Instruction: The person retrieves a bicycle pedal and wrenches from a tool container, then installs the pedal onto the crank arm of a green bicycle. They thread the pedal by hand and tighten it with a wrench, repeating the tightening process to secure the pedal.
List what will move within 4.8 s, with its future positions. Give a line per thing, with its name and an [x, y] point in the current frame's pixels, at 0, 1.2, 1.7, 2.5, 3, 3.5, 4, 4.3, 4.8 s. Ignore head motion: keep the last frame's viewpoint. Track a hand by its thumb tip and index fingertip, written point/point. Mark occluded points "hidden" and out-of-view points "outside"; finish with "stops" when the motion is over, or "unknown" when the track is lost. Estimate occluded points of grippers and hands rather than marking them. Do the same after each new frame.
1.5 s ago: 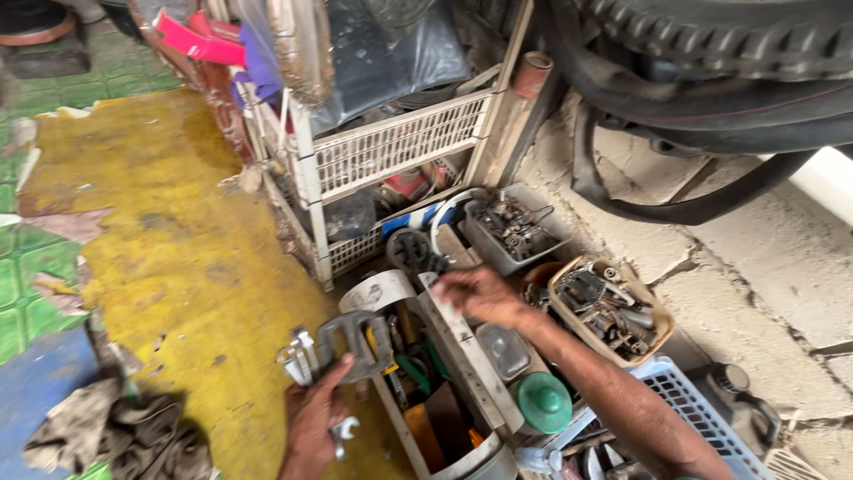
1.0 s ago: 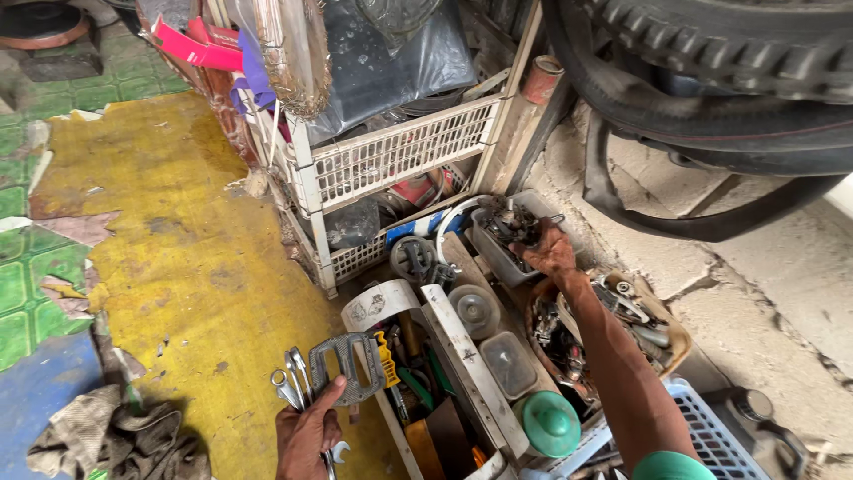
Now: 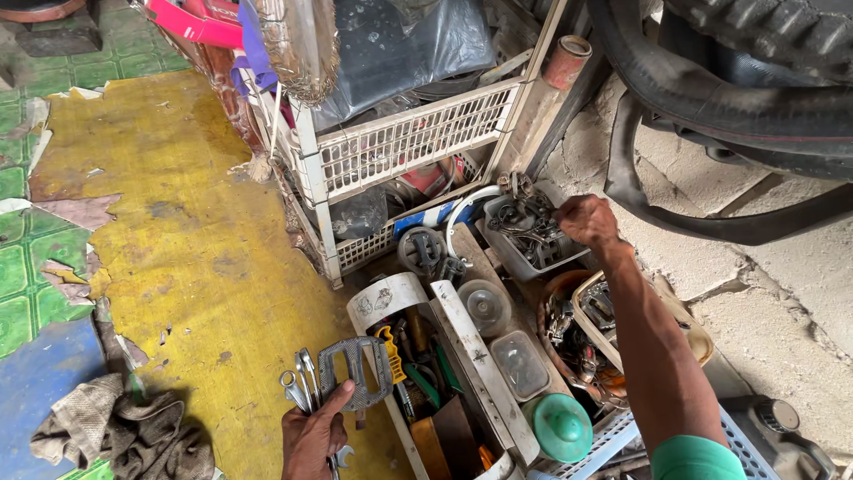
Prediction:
grey bicycle pedal: [356, 372] [335, 394] [339, 398] [323, 408] [352, 387] [348, 386] [320, 400] [304, 407] [316, 397]
bunch of wrenches: [307, 393] [285, 414] [288, 419] [270, 431] [303, 406] [297, 403] [267, 418] [250, 426] [262, 413]
curved white plastic strip: [460, 208] [460, 208] [460, 208] [460, 208] [460, 208] [460, 208] [445, 203] [440, 206] [433, 214]
tangle of metal bike parts: [530, 220] [530, 227] [521, 231] [502, 236] [534, 222] stops
left hand: [349, 391]/[348, 396] [330, 410]/[328, 416] [334, 415]/[332, 423] [315, 429]/[309, 436] [346, 405]/[343, 411] [340, 403]/[339, 409] unknown
right hand: [572, 192]/[566, 192] [534, 237]/[552, 213] [538, 245]/[542, 200] [504, 226]/[499, 222] [666, 292]/[654, 289] [563, 246]/[558, 241] [455, 218]/[456, 208] [449, 208]/[452, 199] [499, 167]/[499, 175]

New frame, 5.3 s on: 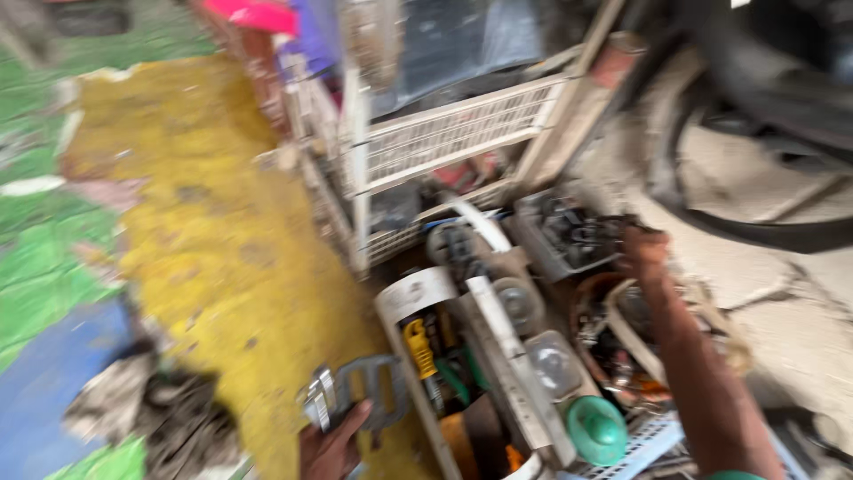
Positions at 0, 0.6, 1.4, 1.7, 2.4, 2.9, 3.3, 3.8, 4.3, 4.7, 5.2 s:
grey bicycle pedal: [371, 391] [377, 387] [366, 390] [367, 394] [365, 396] [377, 383] [389, 378] [280, 413] [263, 420] [177, 456] outside
dark grey bicycle pedal: hidden hidden hidden hidden [562, 204] [536, 223] [405, 346] [302, 382] [286, 383] [167, 434] hidden
bunch of wrenches: [320, 401] [324, 398] [315, 401] [314, 404] [312, 408] [318, 395] [329, 385] [211, 435] [196, 444] outside outside
curved white plastic strip: [480, 223] [480, 223] [480, 223] [480, 223] [480, 223] [480, 223] [480, 223] [468, 219] [464, 178] hidden hidden
left hand: [360, 409]/[364, 386] [370, 401]/[364, 408] [364, 411]/[364, 400] [360, 411]/[360, 408] [359, 413]/[357, 416] [361, 395]/[360, 402] [371, 390]/[364, 401] [268, 427]/[263, 434] [251, 432]/[250, 434] [156, 475]/outside outside
right hand: [615, 225]/[616, 232] [603, 234]/[604, 236] [542, 234]/[541, 213] [545, 236]/[543, 213] [564, 206]/[569, 188] [579, 210]/[560, 192] [431, 320]/[405, 307] [488, 250]/[491, 252] [463, 192]/[474, 175] [448, 202]/[449, 199] outside

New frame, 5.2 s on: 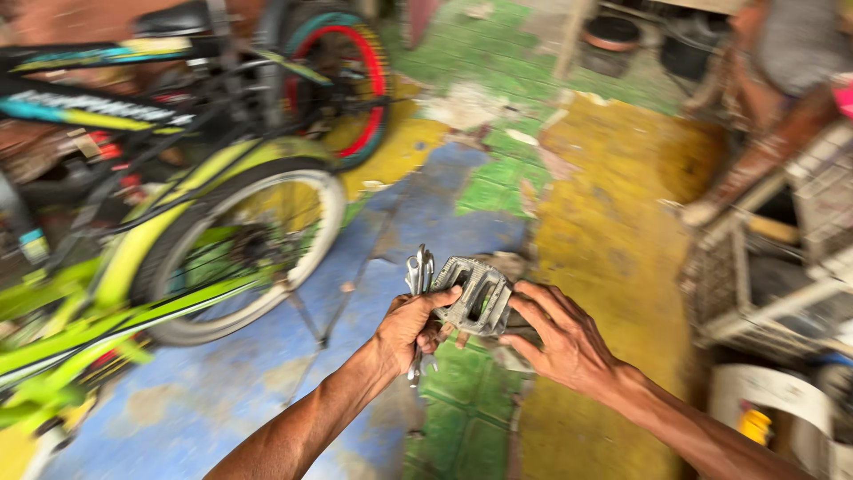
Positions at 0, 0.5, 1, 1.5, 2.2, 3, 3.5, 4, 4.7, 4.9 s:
grey bicycle pedal: [472, 296] [240, 349] [167, 436] [143, 477] outside outside outside outside outside outside
bunch of wrenches: [420, 287] [187, 367] [134, 458] outside outside outside outside outside outside outside
left hand: [453, 291]/[448, 307] [223, 346]/[225, 370] [156, 434]/[158, 466] outside outside outside outside outside outside outside
right hand: [511, 342]/[513, 301] [284, 359]/[266, 339] [201, 431]/[169, 422] [159, 459]/[158, 443] outside outside outside outside outside outside

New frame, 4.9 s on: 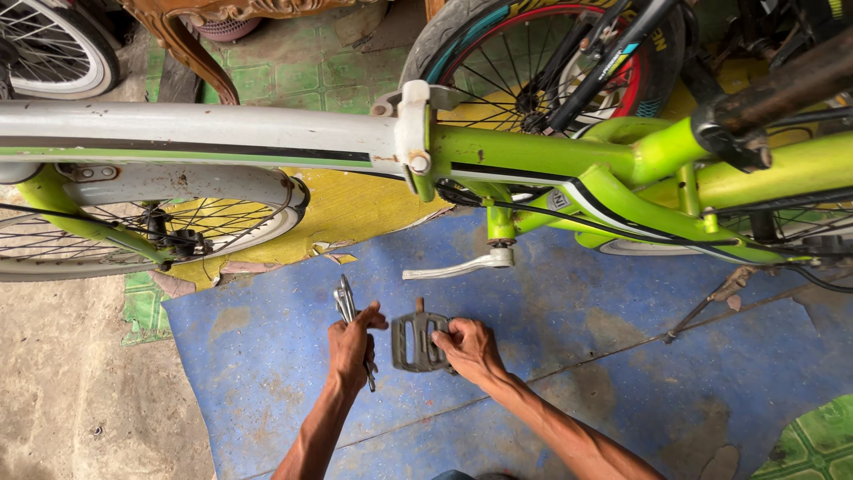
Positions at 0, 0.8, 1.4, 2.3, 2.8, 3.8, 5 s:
grey bicycle pedal: [420, 341] [462, 355] [496, 353] [511, 312] [492, 314] [449, 350] [417, 336]
bunch of wrenches: [348, 309] [402, 360] [409, 381] stops
left hand: [375, 308]/[384, 324] [413, 366]/[398, 360] [489, 371]/[486, 344] [516, 333]/[523, 312] [485, 334]/[486, 306] [417, 300]/[428, 308] [407, 278]/[420, 287]
right hand: [436, 335]/[449, 345] [471, 377]/[493, 341] [510, 362]/[511, 346] [513, 318]/[515, 317] [509, 299]/[497, 286] [442, 343]/[449, 318] [428, 305]/[426, 309]

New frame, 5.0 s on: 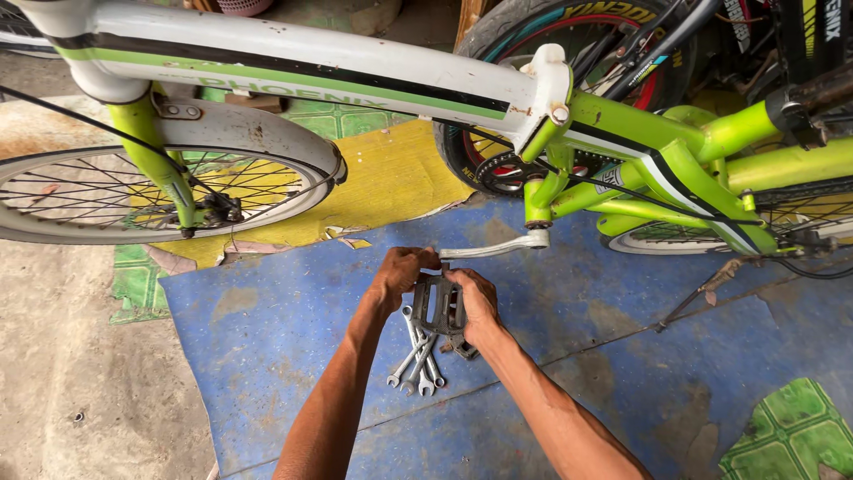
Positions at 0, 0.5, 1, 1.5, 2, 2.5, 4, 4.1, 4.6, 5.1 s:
grey bicycle pedal: [439, 304] [438, 299] [439, 297] [441, 297] [441, 309] [511, 327] hidden hidden hidden hidden
left hand: [432, 247]/[441, 258] [434, 261]/[440, 262] [438, 273]/[439, 261] [442, 276]/[437, 261] [443, 288]/[442, 275] [450, 301]/[443, 287] unknown
right hand: [451, 273]/[448, 278] [453, 266]/[447, 269] [451, 262]/[445, 266] [451, 261]/[442, 264] [449, 273]/[445, 276] [496, 289]/[497, 297] outside unknown

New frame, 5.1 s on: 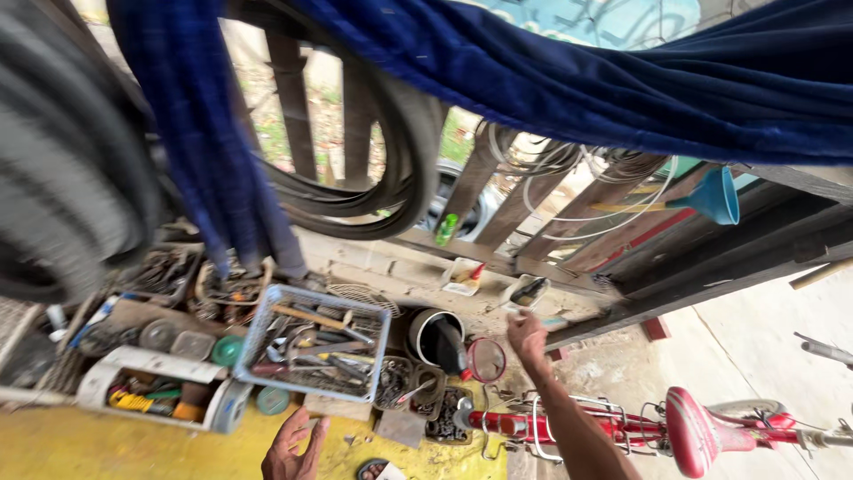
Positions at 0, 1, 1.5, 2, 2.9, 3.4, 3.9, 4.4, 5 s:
small black oil bottle: [529, 289] hidden hidden hidden outside outside outside outside outside
left hand: [327, 423]/[302, 409] [313, 432]/[294, 429] outside outside outside outside outside outside outside
right hand: [504, 310]/[517, 306] [514, 273]/[529, 272] outside unknown

